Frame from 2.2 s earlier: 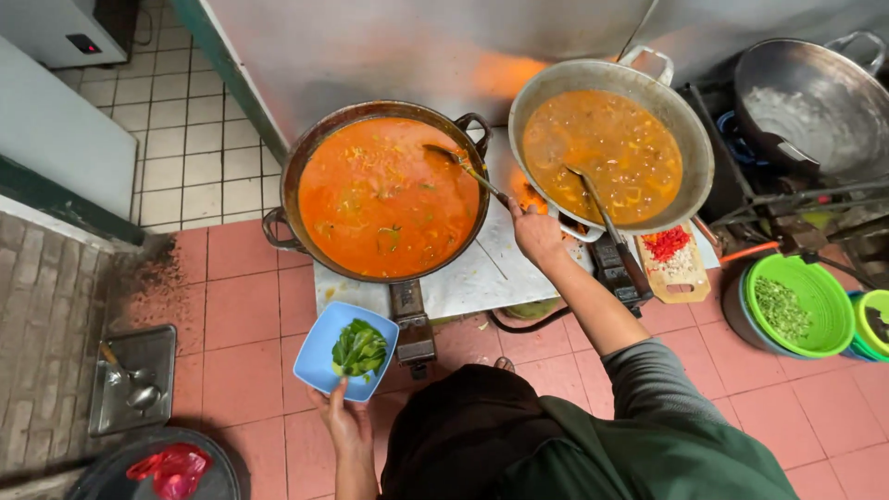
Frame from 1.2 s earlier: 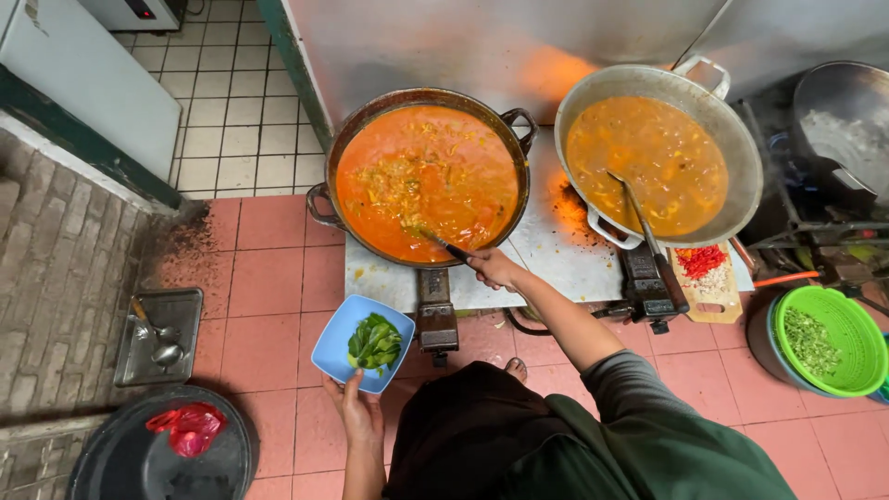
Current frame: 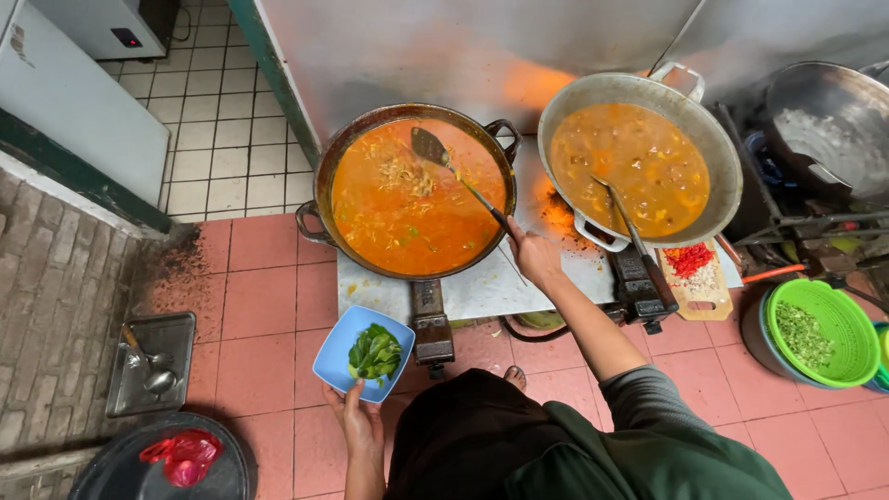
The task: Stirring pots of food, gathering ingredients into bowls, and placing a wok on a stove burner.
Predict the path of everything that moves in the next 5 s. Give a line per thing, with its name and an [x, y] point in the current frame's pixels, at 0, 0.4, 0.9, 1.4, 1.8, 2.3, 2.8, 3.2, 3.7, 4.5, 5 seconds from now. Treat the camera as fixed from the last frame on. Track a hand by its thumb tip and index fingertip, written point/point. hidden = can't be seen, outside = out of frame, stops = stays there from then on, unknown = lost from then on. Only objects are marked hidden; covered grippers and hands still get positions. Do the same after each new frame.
blue square bowl of green leaves: [363, 354] [355, 361] [345, 371] [347, 365] [355, 356] [367, 341] [383, 328] [456, 292] [519, 266] [519, 236] [491, 273]
metal spatula with brown wooden handle: [467, 185] [481, 196] [428, 228] [419, 234] [447, 240] [473, 213] [485, 206] stops
metal spatula with black handle: [635, 236] [635, 236] [635, 236] [635, 236] [635, 236] [635, 236] [635, 236] [664, 212] [815, 146] [721, 126] [658, 112]
left hand: [359, 380]/[327, 368] [353, 389]/[321, 379] [346, 400]/[313, 392] [346, 393]/[316, 384] [352, 384]/[322, 374] [362, 369]/[335, 355] [379, 352]/[354, 337] [449, 317]/[423, 294] [509, 290]/[482, 267] [538, 281]/[520, 258] [495, 299]/[460, 283]
right hand: [507, 242]/[506, 218] [507, 237]/[509, 217] [442, 246]/[438, 233] [450, 255]/[440, 247] [480, 274]/[471, 262] [514, 272]/[502, 247] [557, 270]/[567, 239] [684, 283]/[686, 256] [854, 206]/[857, 197] [748, 157]/[751, 163] [672, 148]/[672, 139]

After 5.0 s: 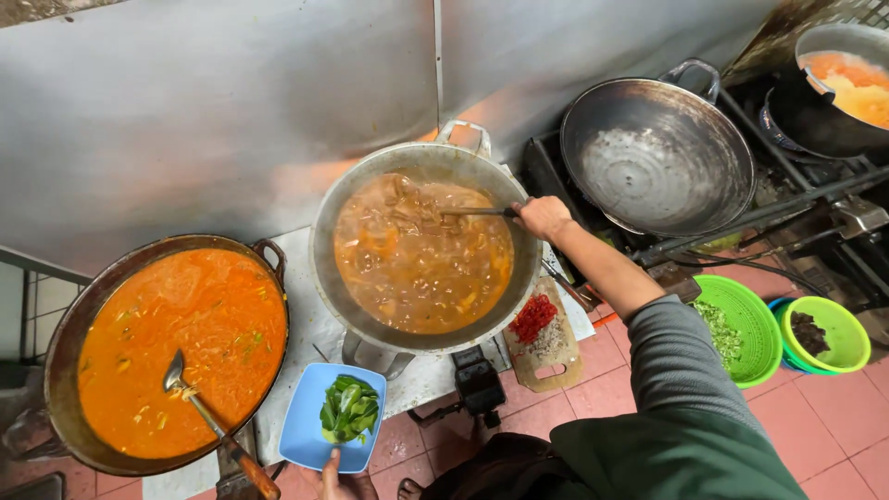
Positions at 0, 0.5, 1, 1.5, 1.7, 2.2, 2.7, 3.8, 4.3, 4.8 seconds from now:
blue square bowl of green leaves: [333, 417] [343, 403] [356, 389] [357, 391] [356, 390] [363, 395] [362, 380] hidden hidden [380, 398]
metal spatula with black handle: [469, 211] [477, 218] [569, 208] [550, 256] [532, 258] [512, 240] [503, 235] [547, 249] [547, 229] [520, 215]
left hand: [335, 452]/[300, 437] [343, 437]/[304, 419] [352, 424]/[320, 400] [352, 426]/[321, 405] [352, 426]/[321, 407] [360, 428]/[328, 410] [358, 416]/[327, 392] unknown
right hand: [515, 223]/[516, 211] [539, 235]/[524, 217] [584, 196]/[592, 194] [586, 249]/[597, 237] [561, 266]/[572, 256] [528, 255]/[537, 254] [537, 256]/[525, 236] [573, 272]/[581, 259] [530, 255]/[546, 242] [541, 233]/[546, 226]

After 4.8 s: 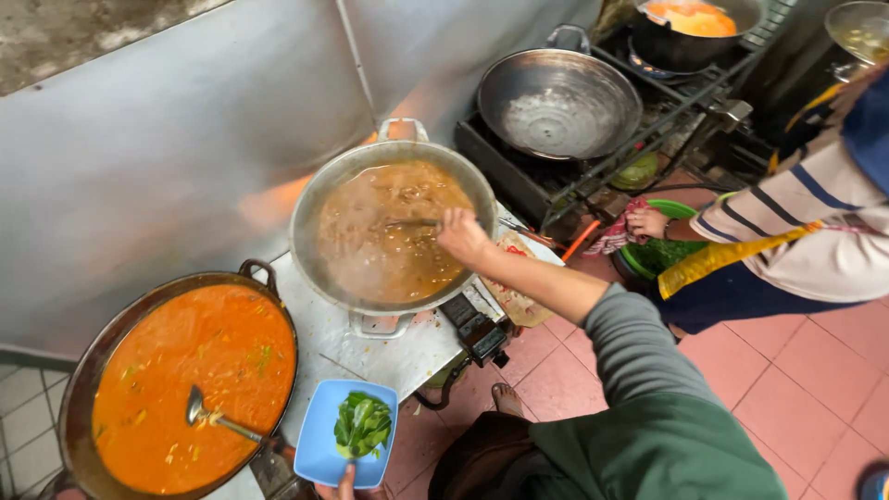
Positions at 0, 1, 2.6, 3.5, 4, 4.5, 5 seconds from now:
blue square bowl of green leaves: [346, 433] [346, 445] [390, 389] [424, 322] [527, 186] [602, 328] [621, 472]
metal spatula with black handle: [417, 224] [396, 182] [481, 224] [503, 109] outside [466, 122] hidden
left hand: [351, 465]/[322, 454] [355, 477]/[318, 474] [384, 420]/[355, 404] [420, 353]/[390, 339] [493, 239]/[459, 180] [570, 330]/[584, 274] [591, 470]/[610, 415]
right hand: [451, 233]/[454, 224] [436, 169]/[441, 159] [522, 233]/[514, 219] [554, 129]/[543, 115] [677, 110]/[674, 59] [618, 356]/[622, 344] [635, 492]/[641, 488]

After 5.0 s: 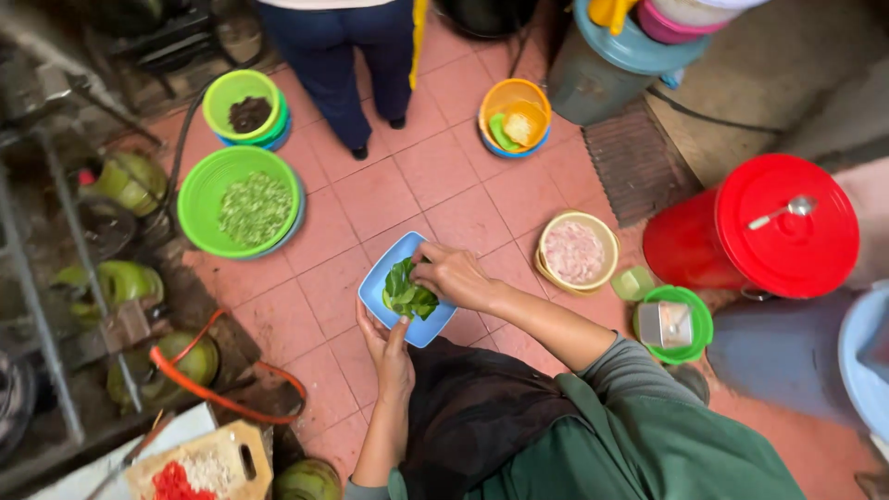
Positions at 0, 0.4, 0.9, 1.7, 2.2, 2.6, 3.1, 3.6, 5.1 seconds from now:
blue square bowl of green leaves: [408, 289] [491, 261] [573, 257] [598, 234] [574, 201] [553, 159] [550, 135] outside outside
small lime piece: hidden [526, 240] [635, 219] [660, 186] [611, 152] [696, 70] hidden hidden hidden
left hand: [407, 316]/[363, 289] [491, 273]/[463, 240] [592, 244]/[566, 209] [632, 207]/[634, 180] [601, 161]/[602, 162] [573, 110]/[570, 112] [560, 92]/[562, 78] outside outside
right hand: [423, 281]/[419, 276] [525, 248]/[522, 242] [656, 230]/[654, 227] [667, 188]/[665, 179] [622, 151]/[618, 145] [690, 76]/[697, 68] [612, 65]/[606, 63] outside outside

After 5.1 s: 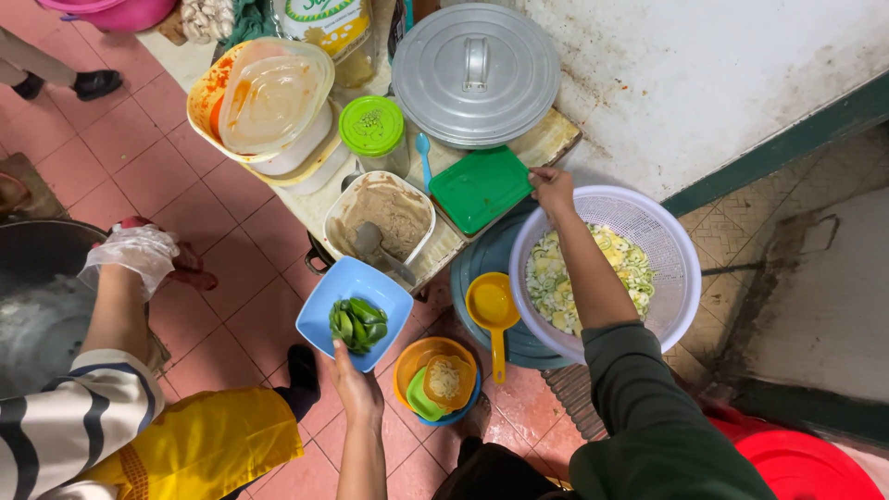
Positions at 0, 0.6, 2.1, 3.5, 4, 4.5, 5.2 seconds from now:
blue square bowl of green leaves: [354, 314] [415, 216] hidden [400, 235] [400, 235] [400, 235] hidden
empty black two-handled wok: [322, 254] [322, 254] [322, 254] [299, 278] [266, 346] [281, 485] outside
left hand: [336, 342]/[327, 327] [395, 239]/[377, 229] [311, 335]/[297, 336] [302, 320]/[303, 321] [267, 405]/[269, 404] outside outside
right hand: [528, 174]/[528, 169] [516, 183]/[522, 172] [436, 476]/[433, 453] [422, 470]/[417, 449] [420, 464]/[413, 448] [370, 453]/[362, 440] outside

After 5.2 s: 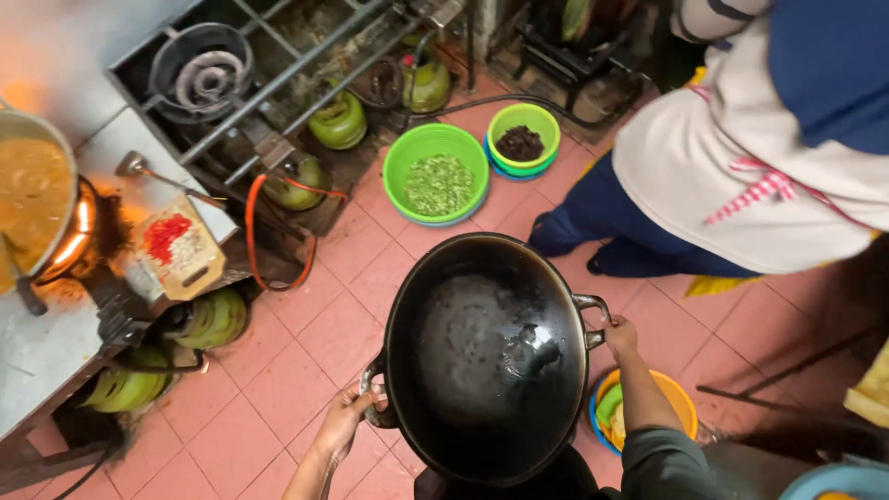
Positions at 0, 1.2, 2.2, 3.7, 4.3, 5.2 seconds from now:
empty black two-handled wok: [485, 357] [204, 72] [201, 33] outside stops
black gas burner knob: [289, 167] [289, 167] [289, 167] [365, 123] [376, 113] [378, 111]
left hand: [375, 389]/[385, 391] [25, 108]/[34, 104] [155, 149]/[168, 154] [466, 286]/[459, 286] [468, 289]/[464, 293] [483, 281]/[477, 285]
right hand: [604, 314]/[606, 316] [344, 8]/outside outside [367, 129]/[369, 123] [377, 125]/[378, 124] [380, 113]/[386, 110]

